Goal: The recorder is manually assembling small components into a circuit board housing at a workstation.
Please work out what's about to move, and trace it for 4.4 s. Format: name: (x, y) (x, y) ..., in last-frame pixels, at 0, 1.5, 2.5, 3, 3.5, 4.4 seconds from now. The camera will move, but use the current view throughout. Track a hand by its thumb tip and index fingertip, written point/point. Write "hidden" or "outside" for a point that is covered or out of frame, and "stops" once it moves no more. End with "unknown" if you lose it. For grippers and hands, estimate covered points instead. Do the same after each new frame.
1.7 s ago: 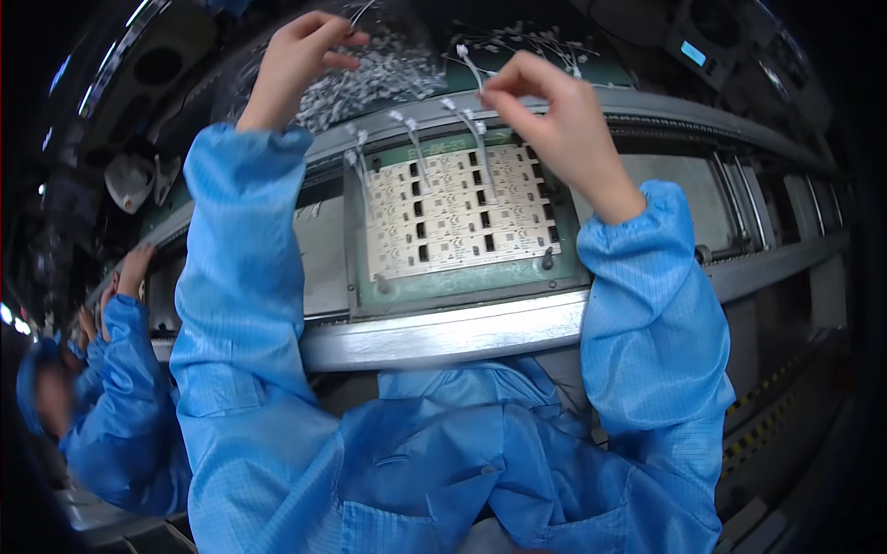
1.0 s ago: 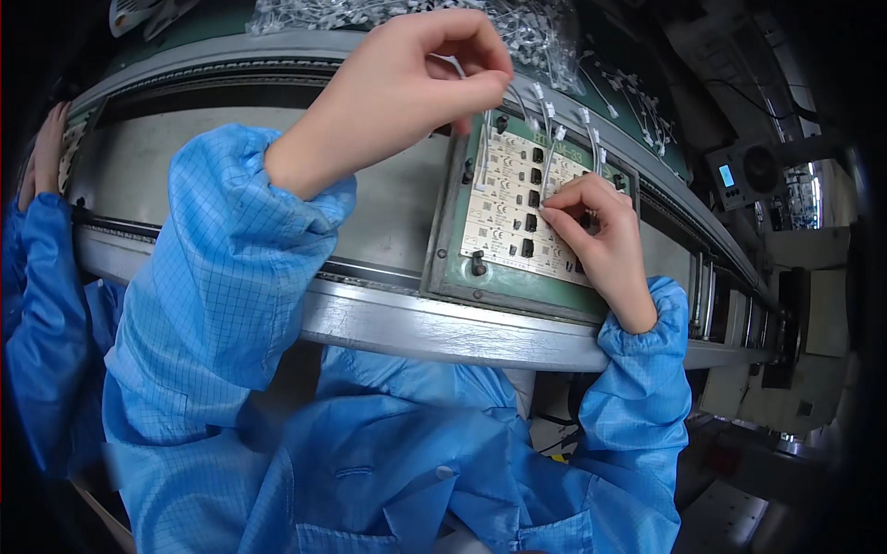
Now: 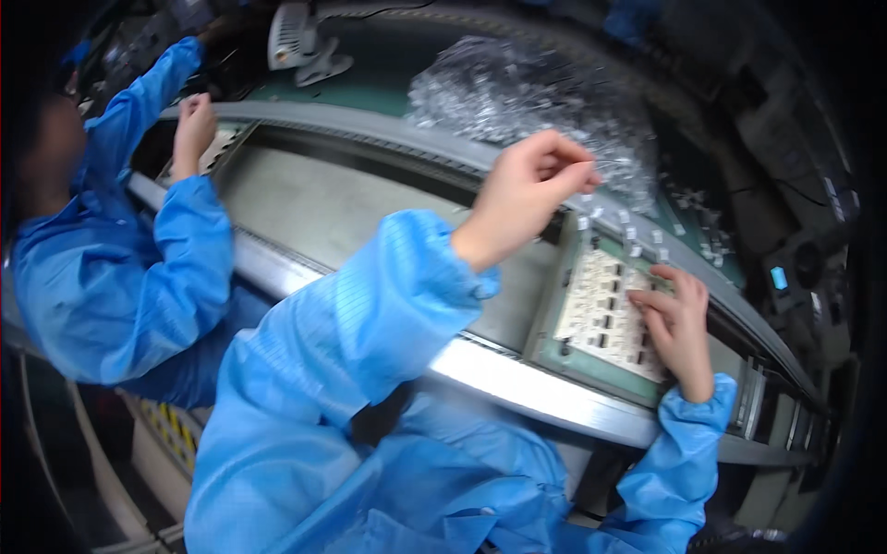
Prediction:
white wire with connector: hidden (608, 201) (580, 261) (590, 271) stops
white wire with connector: hidden hidden hidden (724, 254) (716, 228) (714, 270)
left hand: (587, 167)/(590, 161) (589, 229)/(594, 224) (552, 294)/(557, 289) (608, 253)/(606, 247) (620, 169)/(626, 165) (659, 198)/(674, 202)
right hand: (653, 310)/(642, 296) (661, 182)/(661, 167) (752, 255)/(750, 255) (730, 259)/(730, 257) (714, 244)/(711, 236) (701, 284)/(700, 277)

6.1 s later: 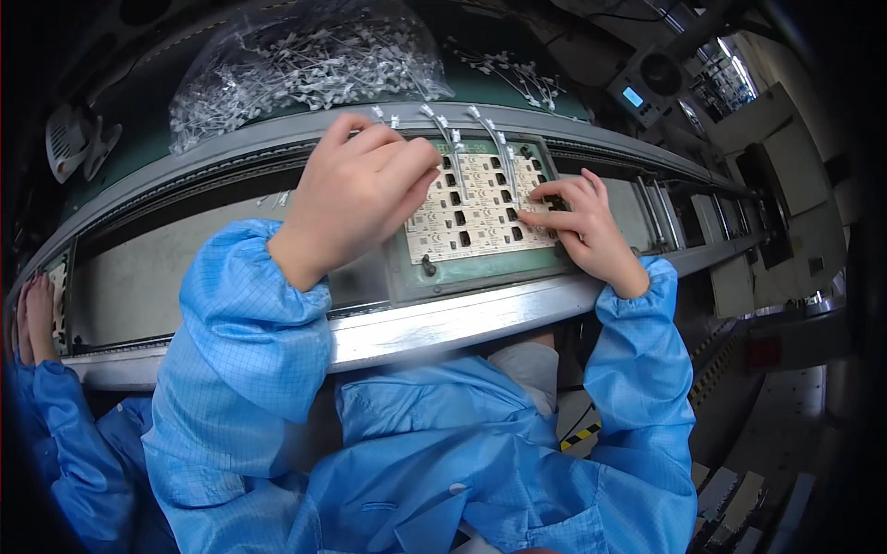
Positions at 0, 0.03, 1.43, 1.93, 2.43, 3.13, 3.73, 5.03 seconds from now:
white wire with connector: hidden hidden (407, 158) (388, 222) (401, 236) (412, 216) (414, 217) hidden
left hand: (426, 173)/(429, 163) (426, 172)/(430, 162) (388, 188)/(402, 181) (391, 207)/(399, 203) (390, 249)/(397, 243) (393, 251)/(394, 245) (396, 254)/(402, 249) (461, 56)/(448, 49)
right hand: (562, 227)/(524, 219) (567, 228)/(523, 220) (562, 115)/(561, 109) (581, 95)/(584, 94) (585, 87)/(587, 89) (588, 86)/(589, 87) (590, 83)/(595, 82) (566, 88)/(562, 84)

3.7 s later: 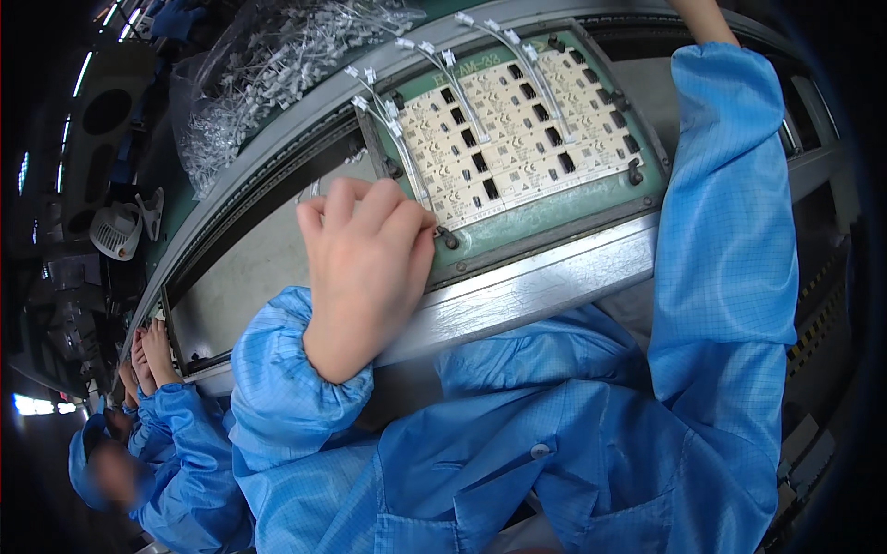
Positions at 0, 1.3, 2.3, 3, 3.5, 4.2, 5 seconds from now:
white wire with connector: (419, 186) hidden hidden (453, 195) (453, 195) (453, 195) hidden
white wire with connector: hidden hidden hidden (492, 99) (513, 109) (501, 116) (501, 116)
white wire with connector: hidden hidden (419, 25) (368, 58) (391, 20) (360, 21) (422, 70)
left hand: (420, 230)/(421, 225) outside (457, 81)/(436, 74) (355, 90)/(369, 57) (411, 91)/(422, 58) (392, 96)/(391, 83) (437, 141)/(444, 121)
right hand: outside outside outside (534, 123)/(530, 115) (547, 148)/(549, 143) outside outside

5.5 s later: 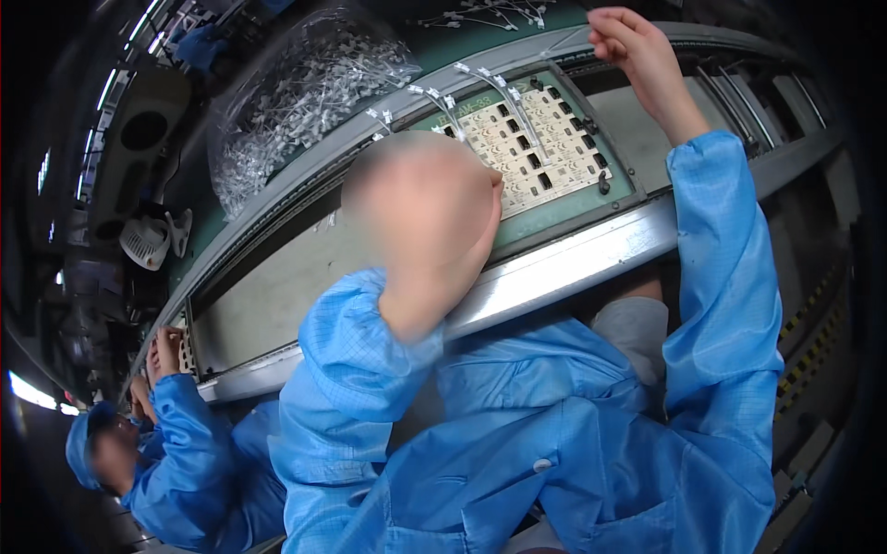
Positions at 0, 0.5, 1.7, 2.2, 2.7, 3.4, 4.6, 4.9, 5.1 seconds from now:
white wire with connector: (568, 39) hidden (577, 47) (539, 139) (542, 142) (544, 141) (514, 112) (521, 118) (514, 68)
left hand: (485, 191)/(485, 185) (479, 214)/(480, 209) (493, 230)/(502, 213) (491, 208)/(488, 185) (480, 193)/(483, 171) (462, 180)/(459, 162) (514, 112)/(489, 97) (515, 108)/(491, 91) (516, 103)/(498, 88)
right hand: (591, 17)/(589, 21) (576, 22)/(576, 28) (593, 57)/(583, 51) (579, 173)/(573, 163) (582, 177)/(580, 171) (590, 131)/(561, 134) (495, 69)/(470, 71) (515, 54)/(504, 51) (525, 57)/(521, 50)

